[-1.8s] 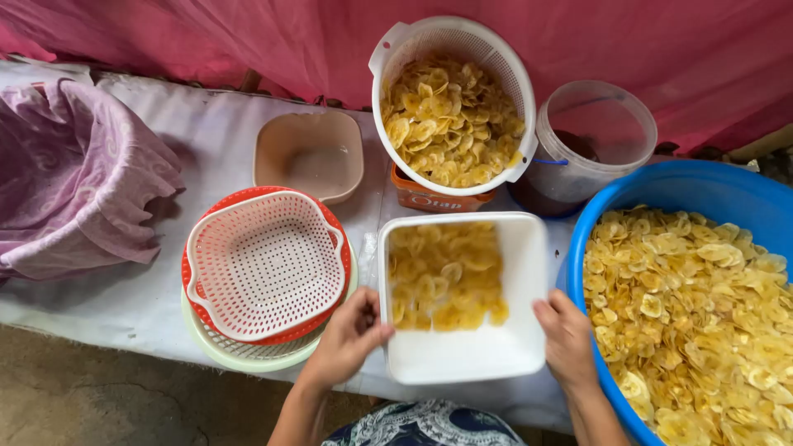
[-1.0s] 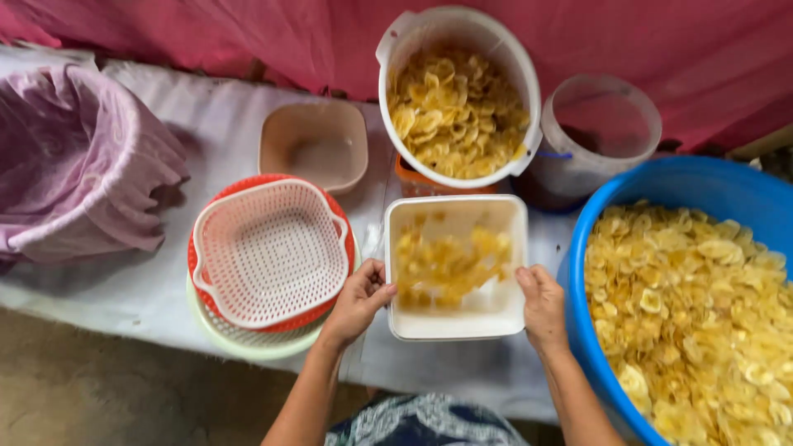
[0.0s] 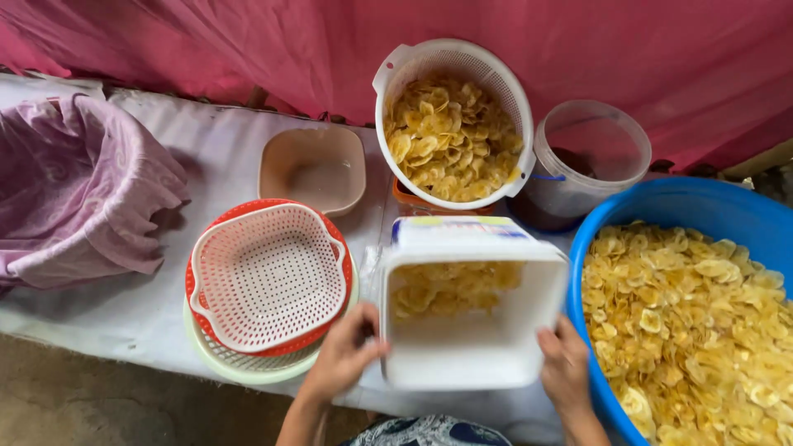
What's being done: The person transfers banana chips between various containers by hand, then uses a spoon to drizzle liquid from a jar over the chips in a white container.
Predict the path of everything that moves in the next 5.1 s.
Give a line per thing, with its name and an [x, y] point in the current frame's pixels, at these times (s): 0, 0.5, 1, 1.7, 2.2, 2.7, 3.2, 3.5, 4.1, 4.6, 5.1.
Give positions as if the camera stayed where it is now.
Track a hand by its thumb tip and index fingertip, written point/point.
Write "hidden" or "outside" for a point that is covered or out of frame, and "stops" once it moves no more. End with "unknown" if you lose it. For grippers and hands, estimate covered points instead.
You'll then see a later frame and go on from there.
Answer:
white square plastic container: [468, 310] [478, 314] [481, 315] [451, 287] [450, 300] [465, 299] [465, 306] [446, 286] [463, 299] [453, 297] [449, 296]
small batch of banana chips: [452, 287] [452, 292] [452, 292] [448, 277] [447, 283] [454, 279] [448, 283] [432, 291] [446, 276] [441, 295] [436, 298]
left hand: [387, 345]/[381, 330] [390, 363]/[381, 347] [393, 364]/[383, 349] [392, 303]/[388, 298] [390, 325]/[385, 321] [390, 330]/[385, 320] [385, 328]/[378, 318] [388, 304]/[382, 300] [386, 335]/[381, 323] [387, 316]/[383, 308] [390, 307]/[383, 304]
right hand: [543, 315]/[538, 316] [548, 327]/[541, 318] [552, 323]/[543, 325] [513, 292]/[514, 312] [510, 300]/[516, 322] [533, 314]/[528, 322] [539, 321]/[530, 316] [506, 284]/[506, 304] [536, 303]/[535, 320] [521, 295]/[521, 315] [509, 294]/[509, 314]

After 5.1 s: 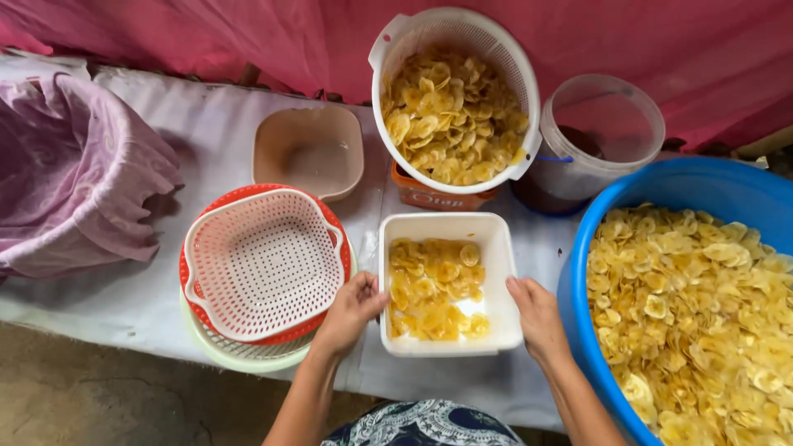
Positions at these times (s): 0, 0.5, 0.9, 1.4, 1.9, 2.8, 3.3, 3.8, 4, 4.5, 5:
white square plastic container: [449, 285] [445, 278] [448, 273] [446, 275] [456, 275] [476, 309] [471, 301] [464, 287] [454, 280] [456, 277] [456, 289]
small batch of banana chips: [435, 287] [436, 290] [441, 284] [437, 286] [453, 255] [454, 285] [447, 276] [445, 264] [449, 260] [455, 261] [450, 281]
left hand: [388, 297]/[381, 294] [387, 286]/[381, 287] [393, 282]/[387, 280] [389, 295]/[384, 291] [391, 295]/[387, 289] [393, 345]/[388, 329] [388, 336]/[382, 324] [388, 322]/[383, 311] [386, 323]/[381, 313] [331, 264]/[353, 230] [349, 285]/[361, 250]
right hand: [509, 282]/[509, 302] [504, 281]/[503, 300] [507, 267]/[501, 281] [506, 274]/[505, 290] [520, 286]/[522, 304] [560, 325]/[550, 327] [545, 306]/[538, 312] [539, 294]/[536, 309] [521, 290]/[532, 307] [514, 305]/[507, 287] [516, 313]/[507, 293]

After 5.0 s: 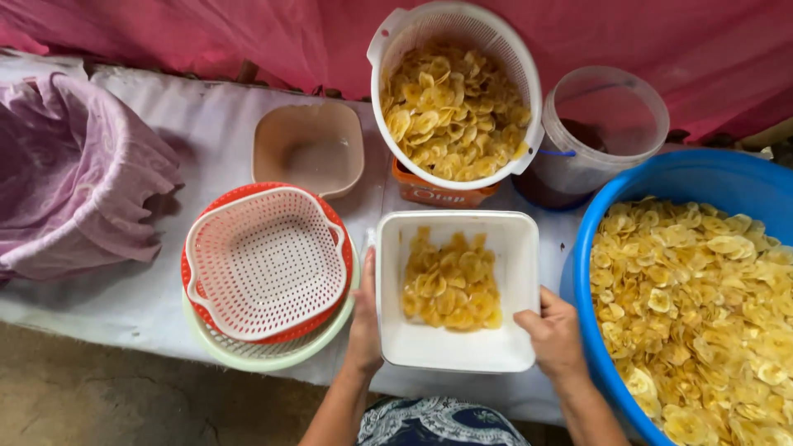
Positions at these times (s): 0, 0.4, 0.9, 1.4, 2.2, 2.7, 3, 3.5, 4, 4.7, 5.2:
white square plastic container: [457, 291] [559, 123] outside outside outside outside outside outside [597, 24] [664, 92] [461, 296]
small batch of banana chips: [451, 282] [548, 126] outside [485, 5] hidden hidden hidden hidden hidden hidden hidden
single banana chip: hidden hidden hidden hidden hidden [491, 206] [491, 206] hidden hidden [501, 225] hidden
left hand: [349, 290]/[360, 253] [354, 188]/[363, 145] outside outside outside outside outside [540, 250]/[538, 235] [536, 251]/[543, 242] [492, 250]/[490, 245] [447, 42]/[452, 9]
right hand: [518, 315]/[509, 294] [637, 168]/[644, 183] outside/[581, 7] [553, 0]/[562, 3] outside outside/[561, 12] [550, 18]/[552, 35] [552, 24]/[559, 30] [679, 45]/[681, 47] [711, 151]/[722, 117] [527, 313]/[523, 299]

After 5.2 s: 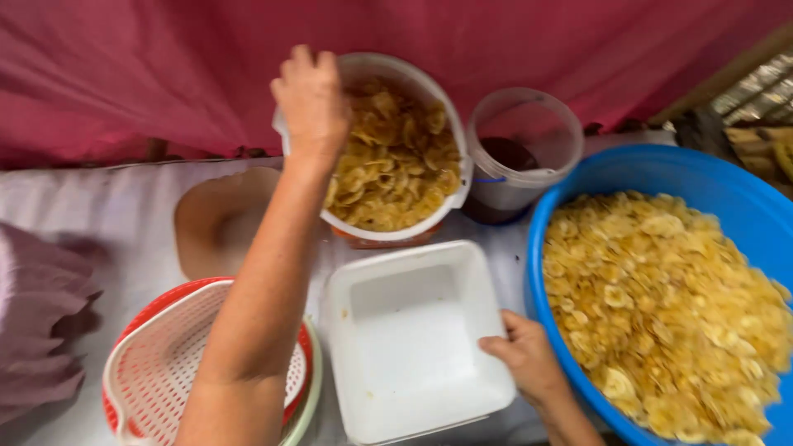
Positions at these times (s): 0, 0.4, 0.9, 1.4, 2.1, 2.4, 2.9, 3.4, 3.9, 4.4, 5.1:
white square plastic container: [418, 339] [440, 326] [440, 326] [440, 326] [440, 326] [440, 326] [440, 326] [440, 326] [440, 326] [440, 326] [436, 316]
handful of banana chips: hidden hidden hidden hidden hidden [584, 278] [599, 278] [474, 292] [419, 300] stops
left hand: [335, 97]/[329, 67] [462, 224]/[454, 213] [356, 310]/[328, 279] [442, 272]/[431, 236] [556, 299]/[563, 248] [563, 294]/[577, 236] [597, 300]/[591, 230] [481, 328]/[460, 256] [405, 305]/[413, 288] [381, 309]/[362, 304] [371, 296]/[366, 314]
right hand: [484, 339]/[478, 325] [468, 346]/[483, 337] [549, 340]/[546, 277] [587, 262]/[588, 240] [587, 264]/[603, 251] [592, 259]/[598, 253] [610, 244]/[608, 239] [474, 269]/[469, 259] [470, 298]/[456, 286] [497, 189]/[497, 184] [500, 166]/[494, 165]

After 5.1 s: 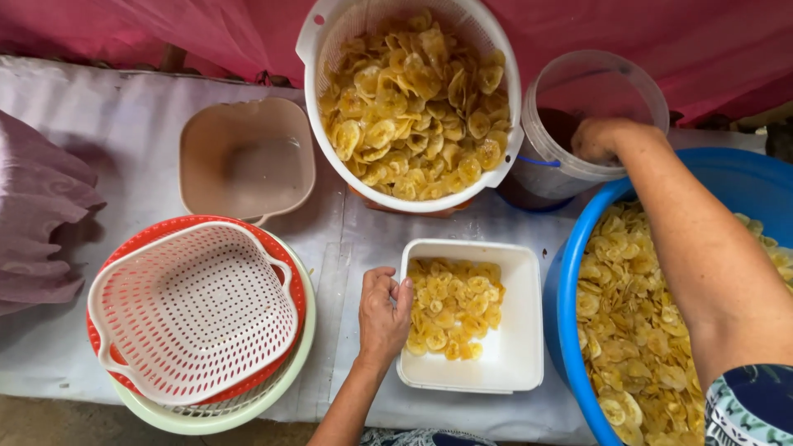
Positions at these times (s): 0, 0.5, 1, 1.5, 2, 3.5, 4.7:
white square plastic container: [471, 316] [472, 291] [475, 285] [476, 284] [480, 283] stops
white plastic spoon: hidden [568, 145] [605, 133] [563, 221] [606, 188] [609, 187] [585, 146]
left hand: [408, 281]/[397, 298] [409, 260]/[401, 278] [414, 256]/[407, 270] [416, 253]/[409, 269] [420, 254]/[411, 270] [418, 255]/[410, 273] [424, 277]/[410, 277]
right hand: [591, 163]/[581, 159] [582, 148]/[586, 133] [646, 145]/[662, 144] [611, 223]/[627, 214] [656, 202]/[662, 200] [651, 193]/[666, 184] [623, 147]/[627, 134]

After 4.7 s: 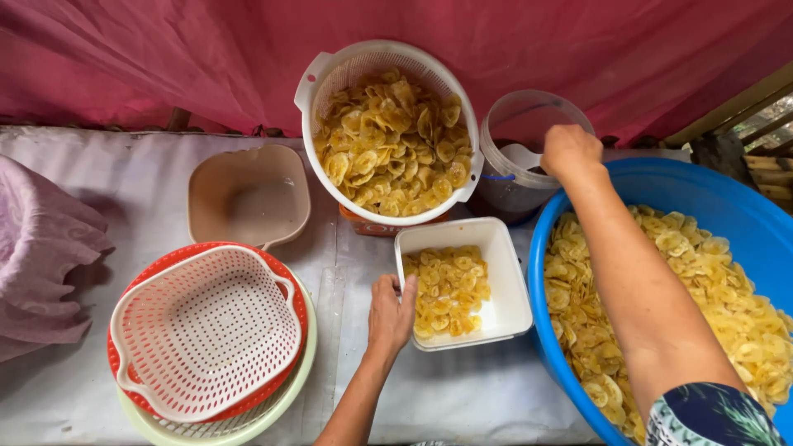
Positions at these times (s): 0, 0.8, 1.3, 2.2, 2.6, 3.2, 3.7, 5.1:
white square plastic container: [463, 282] [446, 321] [424, 336] [404, 316] [414, 312] [414, 322] [414, 320] [437, 365]
white plastic spoon: [527, 157] [560, 174] stops
handful of banana chips: [446, 290] [426, 301] [409, 321] [394, 319] [407, 293] [403, 327] [402, 320] [419, 334]
left hand: [412, 279]/[399, 283] [360, 357]/[354, 337] [345, 371]/[340, 358] [343, 338]/[338, 334] [355, 350]/[347, 345] [354, 347]/[350, 340] [353, 343]/[347, 336] [354, 430]/[344, 409]
right hand: [557, 155]/[559, 145] [518, 345]/[516, 324] [498, 345]/[492, 330] [460, 311]/[458, 307] [474, 321]/[472, 315] [472, 320]/[471, 315] [474, 315]/[472, 308] [520, 385]/[513, 358]

